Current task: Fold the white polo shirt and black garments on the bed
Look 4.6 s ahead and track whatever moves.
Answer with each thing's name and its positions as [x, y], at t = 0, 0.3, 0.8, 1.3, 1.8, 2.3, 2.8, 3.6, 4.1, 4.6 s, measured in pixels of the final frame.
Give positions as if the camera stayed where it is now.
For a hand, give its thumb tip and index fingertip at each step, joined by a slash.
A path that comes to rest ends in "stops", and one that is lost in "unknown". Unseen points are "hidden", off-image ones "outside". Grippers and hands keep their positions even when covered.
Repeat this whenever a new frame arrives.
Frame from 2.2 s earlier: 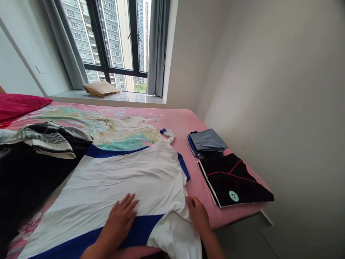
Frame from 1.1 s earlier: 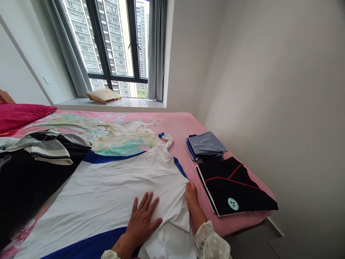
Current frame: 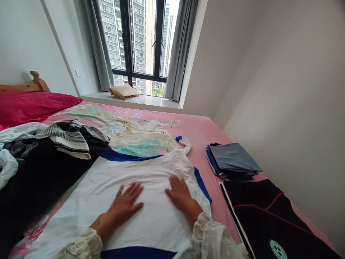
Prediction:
white polo shirt with blue trim: [137, 205] [137, 205] [137, 205] [139, 195] [140, 194] [142, 190] [143, 189] [143, 188] [145, 188] [142, 191]
left hand: [139, 202]/[142, 187] [138, 190]/[140, 179] [110, 160]/[108, 156] [104, 152]/[101, 150] [110, 151]/[111, 152] [128, 160]/[133, 156] [125, 161]/[132, 156] [126, 157]/[129, 157] [126, 157]/[129, 156] [117, 159]/[122, 154]
right hand: [167, 189]/[168, 180] [170, 181]/[170, 173] [172, 178]/[176, 168] stops

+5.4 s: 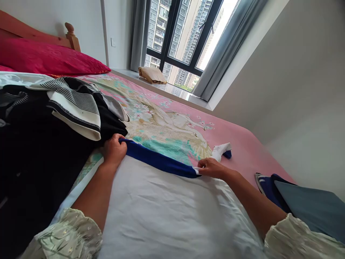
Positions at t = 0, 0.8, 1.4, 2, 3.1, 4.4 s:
white polo shirt with blue trim: [159, 216] [156, 216] [160, 211] [161, 210] [153, 226] [153, 226]
left hand: [123, 142]/[124, 139] [144, 160]/[143, 162] [148, 159]/[142, 149] [149, 157]/[144, 147] [147, 155]/[144, 144] [86, 222]/[92, 194]
right hand: [201, 169]/[201, 170] [184, 198]/[180, 184] [199, 191]/[199, 178] [223, 166]/[224, 169] [226, 223]/[235, 209] [227, 232]/[234, 216]

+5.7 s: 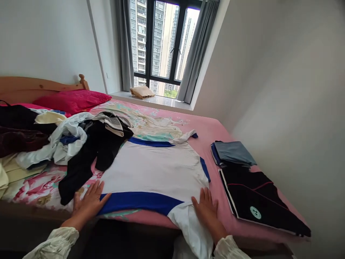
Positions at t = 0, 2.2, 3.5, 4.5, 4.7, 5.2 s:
right hand: [193, 196]/[202, 188] [212, 172]/[210, 176] [210, 192]/[210, 200] [187, 182]/[191, 174] [198, 189]/[205, 182] [176, 189]/[179, 179]

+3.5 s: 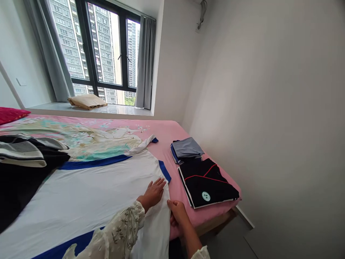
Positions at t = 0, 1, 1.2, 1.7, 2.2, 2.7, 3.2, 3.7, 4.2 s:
left hand: [162, 189]/[167, 182] [101, 216]/[101, 203] [30, 249]/[25, 234] [74, 241]/[80, 223] outside outside outside [116, 239]/[119, 218] outside
right hand: [167, 200]/[168, 208] [143, 198]/[149, 187] [157, 200]/[164, 189] [129, 214]/[134, 199] [153, 217]/[160, 202] [144, 218]/[149, 205] [106, 255]/[120, 223] outside/[121, 224] outside/[123, 223]

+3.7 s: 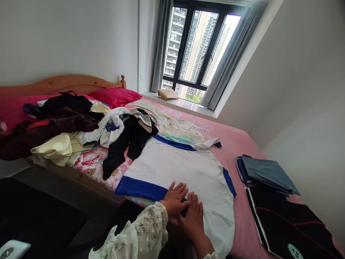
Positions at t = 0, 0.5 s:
left hand: [190, 203]/[191, 190] [134, 177]/[133, 167]

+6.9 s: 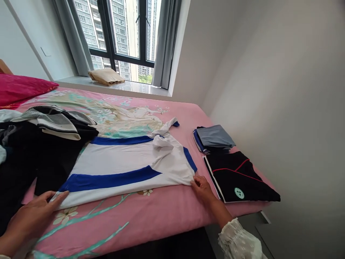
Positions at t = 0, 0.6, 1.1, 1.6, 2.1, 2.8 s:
right hand: [191, 180]/[191, 179] [192, 182]/[191, 176] [194, 180]/[192, 175] [198, 179]/[195, 177] [139, 195]/[139, 182] [140, 199]/[137, 188]

